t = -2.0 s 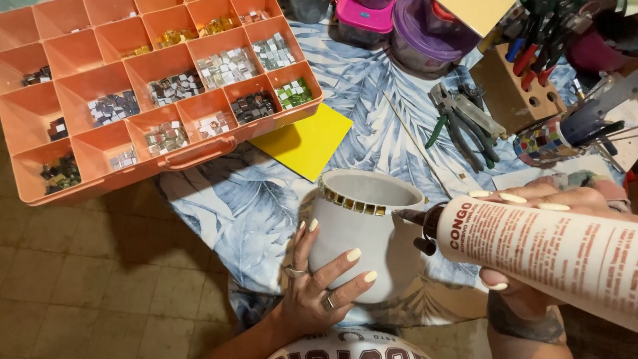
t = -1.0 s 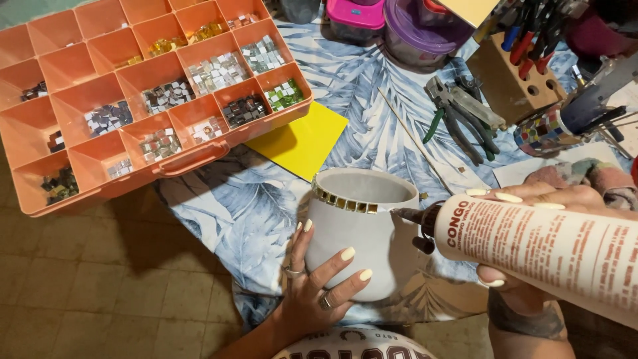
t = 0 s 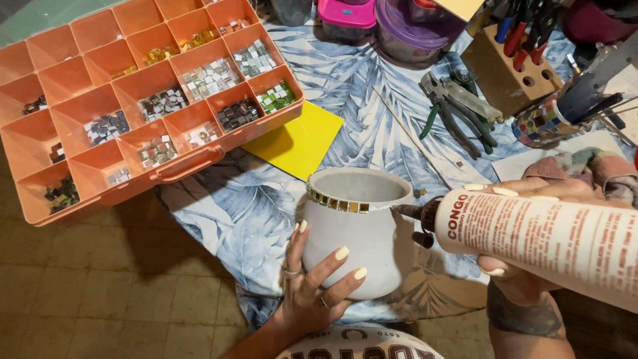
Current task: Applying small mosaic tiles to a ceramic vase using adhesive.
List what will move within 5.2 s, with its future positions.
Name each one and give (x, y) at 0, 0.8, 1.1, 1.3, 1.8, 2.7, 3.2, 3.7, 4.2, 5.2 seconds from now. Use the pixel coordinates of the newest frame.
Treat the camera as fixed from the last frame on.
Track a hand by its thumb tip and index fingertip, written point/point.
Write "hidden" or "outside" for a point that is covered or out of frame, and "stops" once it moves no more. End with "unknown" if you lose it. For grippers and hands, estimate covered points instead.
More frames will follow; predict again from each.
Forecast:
white glue bottle: (540, 239) (540, 239) (544, 237) (550, 228) (437, 98) (396, 109) stops
small gold mosaic tile: hidden hidden hidden hidden hidden (426, 191) (423, 191) (386, 216) (372, 209) (369, 211)
right hand: (472, 262)/(495, 196) (477, 259)/(510, 228) (490, 250)/(542, 194) (500, 244)/(545, 187) (442, 123)/(444, 100) (438, 196)/(437, 184) (434, 189)/(434, 181) (390, 218)/(389, 204) (371, 217)/(373, 197) (368, 218)/(367, 199)

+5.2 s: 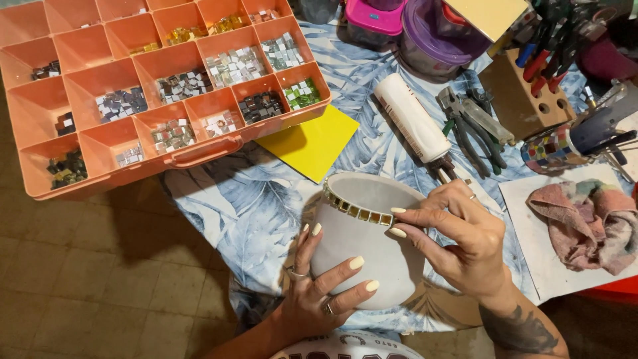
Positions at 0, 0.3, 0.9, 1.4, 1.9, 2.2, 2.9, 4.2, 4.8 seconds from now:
right hand: (397, 228)/(398, 209) (395, 229)/(396, 209) (396, 228)/(398, 211) (396, 226)/(399, 212) (450, 246)/(447, 223) (424, 248)/(412, 238) (404, 233)/(402, 212) stops

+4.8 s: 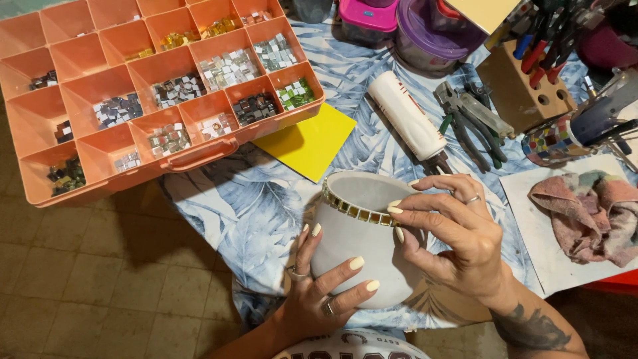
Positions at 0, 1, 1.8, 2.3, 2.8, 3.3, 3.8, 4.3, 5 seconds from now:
right hand: (400, 227)/(395, 214) (410, 252)/(405, 232) (407, 248)/(402, 229) (403, 237)/(407, 209) (403, 229)/(399, 213) (404, 227)/(398, 216) (405, 228)/(400, 217) (439, 225)/(439, 196) (469, 195)/(467, 191)

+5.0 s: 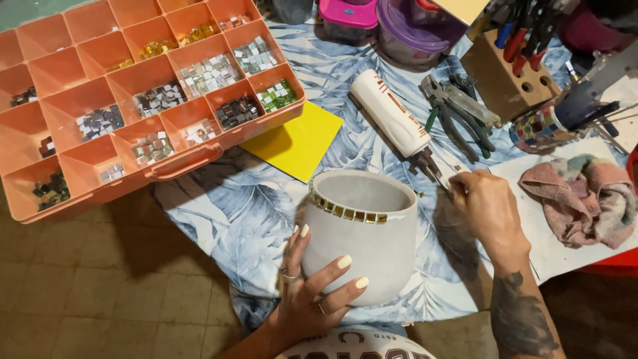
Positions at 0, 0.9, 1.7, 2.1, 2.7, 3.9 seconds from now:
thin wooden skewer: (439, 177) (446, 169) (516, 266) (510, 264) (505, 280) (492, 286)
left hand: (343, 289)/(360, 284) (347, 282)/(359, 280) (357, 286)/(372, 280) (357, 282)/(372, 279) (354, 285)/(371, 279) (352, 285)/(370, 282)
right hand: (455, 187)/(453, 183) (467, 203)/(470, 187) (442, 241)/(437, 236) (437, 235)/(422, 233) (429, 240)/(416, 229) (418, 242)/(405, 227)

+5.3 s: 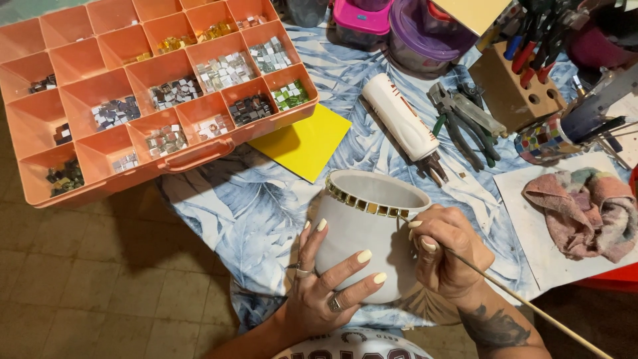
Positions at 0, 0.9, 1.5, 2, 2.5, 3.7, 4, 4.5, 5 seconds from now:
thin wooden skewer: (501, 287) (500, 282) (506, 166) (506, 159) (495, 160) stops
small gold mosaic tile: hidden hidden hidden (431, 200) (429, 202) (396, 215) stops
left hand: (358, 284)/(378, 280) (358, 285)/(378, 280) (364, 285)/(378, 281) (365, 282)/(363, 273) (348, 283)/(367, 281) (340, 279)/(355, 275) stops
right hand: (430, 240)/(416, 224) (434, 238)/(422, 223) (480, 201)/(490, 221) (485, 212)/(489, 209) (435, 201)/(434, 196) (398, 221)/(412, 210) (402, 221)/(399, 200) (399, 219)/(395, 201) (395, 223)/(397, 200)

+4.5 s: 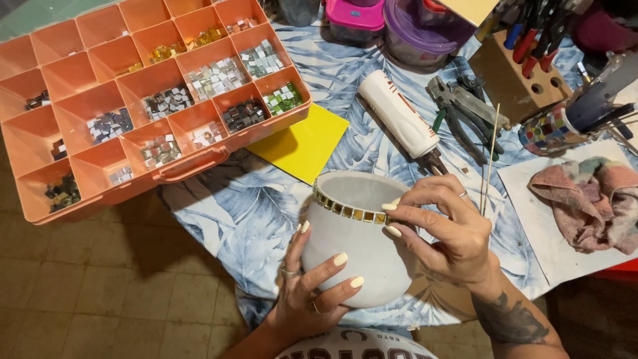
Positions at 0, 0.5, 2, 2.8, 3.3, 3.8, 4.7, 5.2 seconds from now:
right hand: (395, 224)/(391, 205) (392, 228)/(392, 204) (405, 241)/(398, 227) (402, 229)/(397, 213) (402, 225)/(393, 214) (404, 226)/(395, 212) (411, 243)/(408, 232) (406, 240)/(404, 231)

